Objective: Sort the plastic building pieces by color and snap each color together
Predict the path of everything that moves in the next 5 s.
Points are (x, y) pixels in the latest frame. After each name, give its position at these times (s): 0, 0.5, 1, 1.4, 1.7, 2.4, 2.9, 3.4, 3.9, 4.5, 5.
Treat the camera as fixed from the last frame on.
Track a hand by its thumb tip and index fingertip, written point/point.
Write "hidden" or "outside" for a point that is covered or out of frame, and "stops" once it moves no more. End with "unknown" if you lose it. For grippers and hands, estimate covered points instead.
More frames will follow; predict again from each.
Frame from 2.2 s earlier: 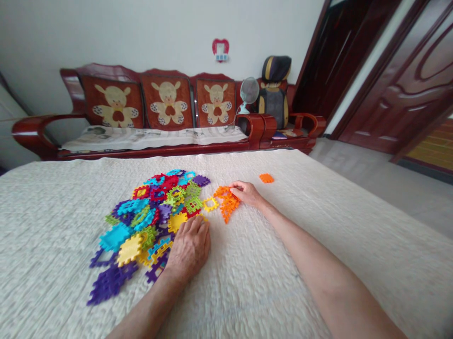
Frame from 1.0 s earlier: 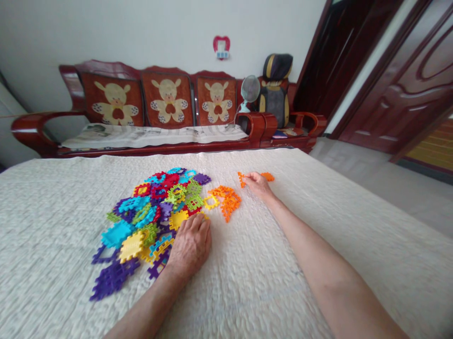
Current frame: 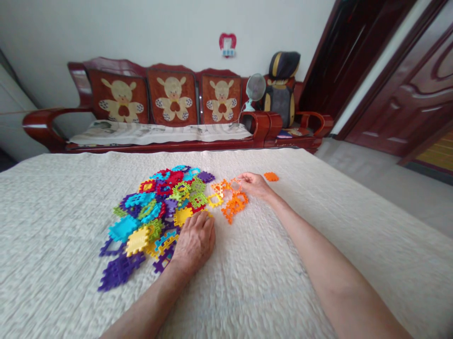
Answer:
orange square frame piece: (235, 186) (252, 193) (255, 193) (254, 192) (254, 192) (254, 191) (254, 191) (256, 192) (257, 192) (272, 172) (271, 175)
left hand: (212, 226)/(214, 225) (211, 227)/(214, 225) (211, 228)/(214, 224) (211, 228)/(214, 225) (211, 228)/(214, 225) (212, 228)/(213, 231) (202, 211)/(205, 206) (239, 226)/(242, 228) (233, 217)/(239, 216) stops
right hand: (240, 183)/(237, 179) (257, 191)/(257, 188) (253, 196)/(251, 189) (249, 195)/(251, 188) (250, 194)/(251, 188) (250, 193)/(252, 188) (250, 193)/(252, 189) (250, 193)/(255, 182) (251, 193)/(259, 186) (267, 176)/(273, 169) (267, 176)/(274, 170)

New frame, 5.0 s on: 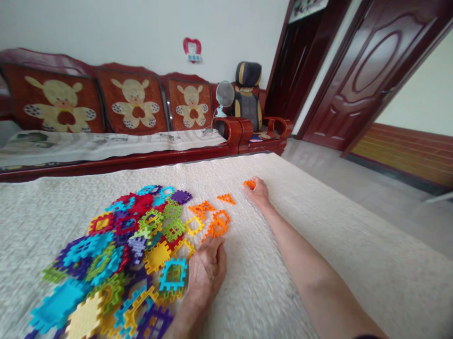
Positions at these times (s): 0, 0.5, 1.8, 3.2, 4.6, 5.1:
orange square window piece: (221, 220) (221, 220) (228, 200) (251, 182) stops
right hand: (247, 185)/(252, 178) (245, 186)/(247, 177) (234, 207)/(229, 194) (247, 185)/(253, 178) (228, 210)/(225, 213) (219, 229)/(222, 215)

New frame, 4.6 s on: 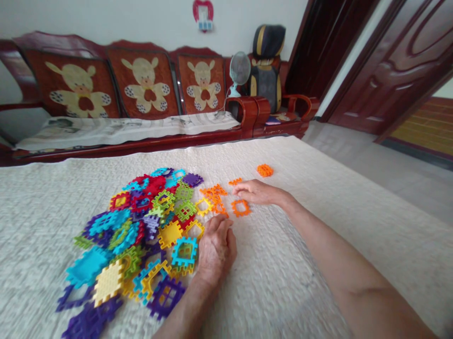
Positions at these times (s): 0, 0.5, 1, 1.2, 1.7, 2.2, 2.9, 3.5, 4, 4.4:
orange square frame piece: (241, 207) (231, 208) (236, 206) (238, 205) (245, 186) (268, 166) (264, 169) stops
orange square cutout piece: (214, 192) (214, 192) (214, 192) (214, 192) (214, 192) (214, 192) (214, 192) (228, 187) (223, 188) (233, 176)
left hand: (226, 229)/(234, 224) (227, 229)/(234, 223) (229, 224)/(232, 215) (228, 219)/(230, 215) (226, 215)/(228, 211) (225, 215)/(228, 213) (222, 215)/(225, 215) (219, 215)/(223, 210) (222, 216)/(223, 202) (222, 215)/(223, 202)
right hand: (240, 195)/(237, 198) (231, 213)/(233, 200) (232, 209)/(232, 197) (232, 209)/(232, 196) (243, 191)/(244, 180) (264, 169)/(267, 164) (230, 194)/(219, 184) (238, 187)/(230, 189) (231, 188)/(219, 184) (238, 179)/(232, 174)

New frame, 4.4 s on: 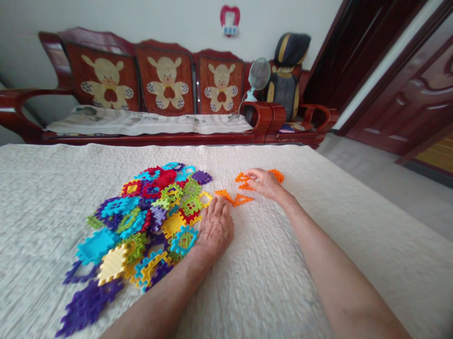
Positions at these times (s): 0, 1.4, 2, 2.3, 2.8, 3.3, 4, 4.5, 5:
orange triangular piece: (248, 186) (248, 186) (248, 186) (248, 186) (248, 186) (247, 187) (255, 185) (253, 191) (259, 184)
orange square cutout piece: (243, 179) (277, 175) stops
orange triangular piece: (246, 186) (290, 193) (290, 189) (284, 182) stops
right hand: (247, 182)/(242, 177) (290, 197)/(286, 185) (286, 197)/(284, 186) (276, 186)/(282, 173) (274, 187)/(282, 175) (255, 187)/(250, 183) (259, 189)/(252, 184) (257, 198)/(248, 187) (257, 191)/(256, 181)

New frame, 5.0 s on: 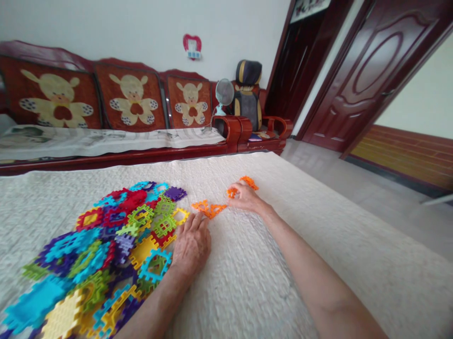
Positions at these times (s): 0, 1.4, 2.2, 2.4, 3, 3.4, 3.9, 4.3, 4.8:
orange triangular piece: (217, 209) (209, 211) (222, 215) (223, 215) (223, 213) (225, 212) (236, 206) (255, 187) (252, 185)
orange triangular piece: (201, 206) (201, 208) (212, 213) (214, 214) stops
left hand: (205, 230)/(208, 218) (206, 230)/(210, 220) (213, 215)/(213, 214) (214, 222)/(215, 216) (209, 227)/(216, 214) stops
right hand: (230, 199)/(229, 190) (211, 217)/(205, 207) (224, 220)/(219, 211) (226, 220)/(223, 206) (225, 219)/(224, 208) (230, 219)/(226, 203) (230, 212)/(235, 197) (250, 192)/(255, 181) (248, 192)/(250, 181)

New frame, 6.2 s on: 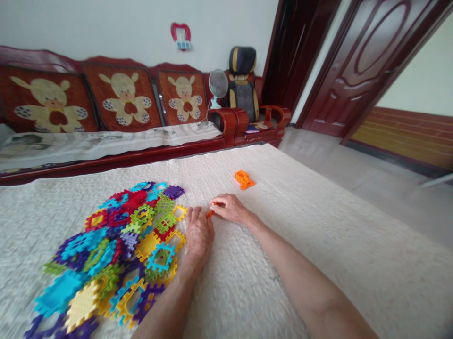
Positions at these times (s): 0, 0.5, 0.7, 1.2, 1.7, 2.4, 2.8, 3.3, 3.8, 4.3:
orange triangular piece: (210, 213) (215, 204) (242, 183) (246, 183) (243, 181) hidden hidden hidden hidden hidden
yellow square piece: hidden hidden hidden hidden (96, 220) (96, 220) (96, 214) (95, 204) (94, 193) (202, 219)
left hand: (206, 218)/(210, 214) (207, 218)/(208, 210) (207, 218)/(208, 209) (207, 219)/(209, 210) (208, 220)/(211, 211) (180, 197)/(183, 195) (97, 209)/(97, 204) unknown
right hand: (212, 207)/(210, 209) (219, 197)/(218, 197) (245, 178)/(243, 177) (249, 183)/(247, 180) (248, 180)/(246, 174) (215, 219)/(213, 213) (213, 218)/(214, 215) (213, 218)/(213, 213) (231, 221)/(231, 217) (236, 229)/(237, 222)

